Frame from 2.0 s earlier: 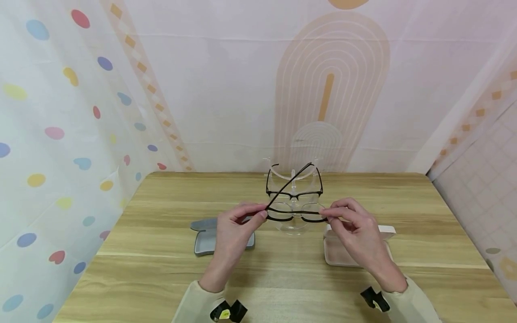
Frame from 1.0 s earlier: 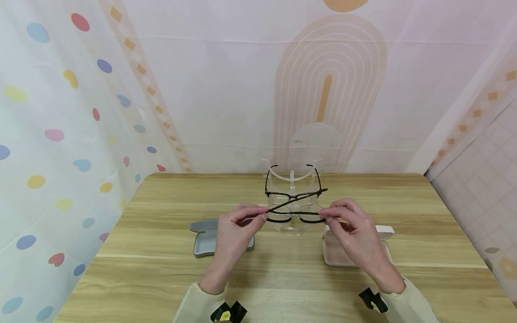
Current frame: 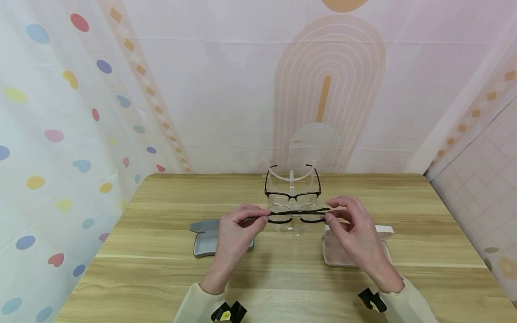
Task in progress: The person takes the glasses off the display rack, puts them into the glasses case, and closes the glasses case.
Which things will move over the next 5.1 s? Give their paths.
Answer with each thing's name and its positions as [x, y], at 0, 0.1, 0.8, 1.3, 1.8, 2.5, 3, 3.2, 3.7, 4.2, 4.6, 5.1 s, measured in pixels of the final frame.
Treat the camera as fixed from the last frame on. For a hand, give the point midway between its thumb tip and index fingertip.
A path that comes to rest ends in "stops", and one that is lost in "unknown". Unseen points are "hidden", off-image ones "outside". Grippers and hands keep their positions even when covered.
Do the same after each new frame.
black browline glasses: [296, 215] [296, 215] [301, 217] [307, 219] [315, 223] [328, 227] [336, 233] [340, 235] [349, 242] [354, 245] [358, 246] [359, 247]
left hand: [256, 216] [257, 216] [261, 215] [266, 219] [272, 222] [284, 225] [292, 229] [296, 231] [305, 238] [310, 240] [315, 240] [316, 241]
right hand: [314, 210] [313, 210] [316, 215] [323, 219] [331, 223] [346, 225] [355, 230] [358, 231] [367, 236] [373, 240] stops

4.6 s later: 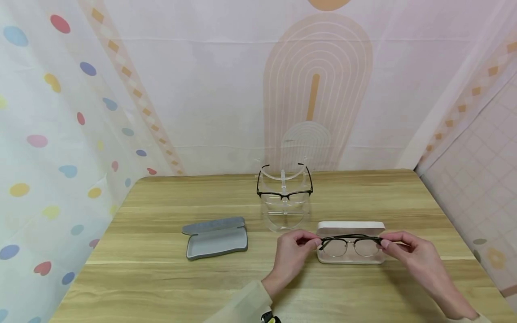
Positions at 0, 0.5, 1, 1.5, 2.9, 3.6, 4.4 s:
left hand: [308, 239] [310, 240] [309, 241] [309, 242] [308, 223] [312, 226] [313, 234]
right hand: [367, 238] [365, 241] [364, 242] [363, 242] [366, 221] [361, 225] [362, 234]

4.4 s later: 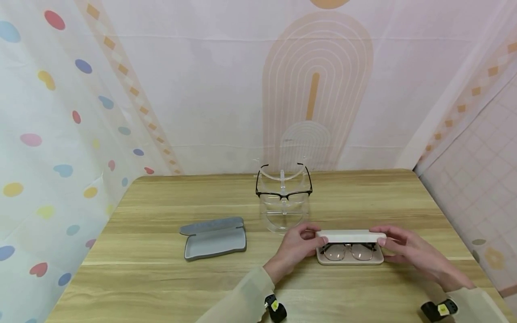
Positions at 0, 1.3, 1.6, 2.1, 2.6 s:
left hand: [312, 234] [312, 246] [312, 247] [311, 247] [295, 231]
right hand: [362, 235] [361, 244] [360, 246] [359, 246] [358, 219]

